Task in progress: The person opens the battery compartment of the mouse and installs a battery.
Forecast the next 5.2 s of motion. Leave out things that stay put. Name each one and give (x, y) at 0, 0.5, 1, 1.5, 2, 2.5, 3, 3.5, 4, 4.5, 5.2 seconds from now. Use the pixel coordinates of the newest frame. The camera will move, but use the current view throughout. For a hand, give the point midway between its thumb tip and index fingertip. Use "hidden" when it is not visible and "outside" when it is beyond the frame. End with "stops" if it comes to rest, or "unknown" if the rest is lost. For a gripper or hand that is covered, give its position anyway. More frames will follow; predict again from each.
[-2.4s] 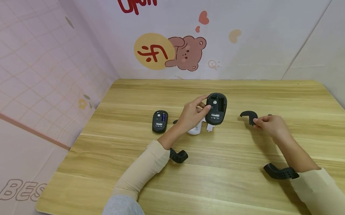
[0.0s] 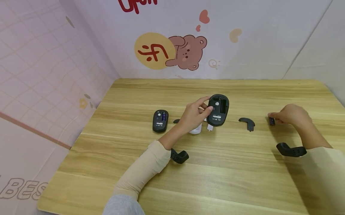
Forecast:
dark blue battery: (272, 120) (273, 120) (269, 117) (265, 115) (257, 114) (246, 113) (238, 110) (235, 107) (232, 104) (229, 104) (228, 105)

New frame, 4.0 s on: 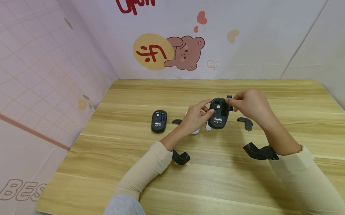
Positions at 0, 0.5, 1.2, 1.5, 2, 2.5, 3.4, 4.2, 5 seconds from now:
dark blue battery: (230, 103) (227, 103) (226, 104) (225, 106) stops
right hand: (231, 105) (227, 103) (228, 102) (227, 103) (227, 104) (225, 97) stops

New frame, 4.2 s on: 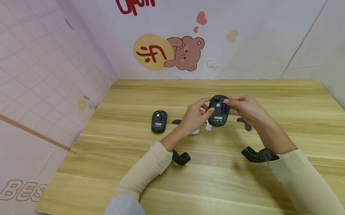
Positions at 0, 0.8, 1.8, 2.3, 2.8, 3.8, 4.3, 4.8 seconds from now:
large black wireless mouse: (218, 110) (218, 111) (219, 111) (220, 112) (223, 115) (225, 121) stops
dark blue battery: (224, 107) (224, 107) (224, 108) (225, 108) (227, 112) (230, 117) stops
left hand: (214, 104) (214, 103) (214, 103) (216, 104) (218, 107) (223, 112) (223, 113) (222, 118)
right hand: (226, 100) (224, 100) (225, 101) (233, 97) (249, 93) (251, 89) (249, 90) (249, 91)

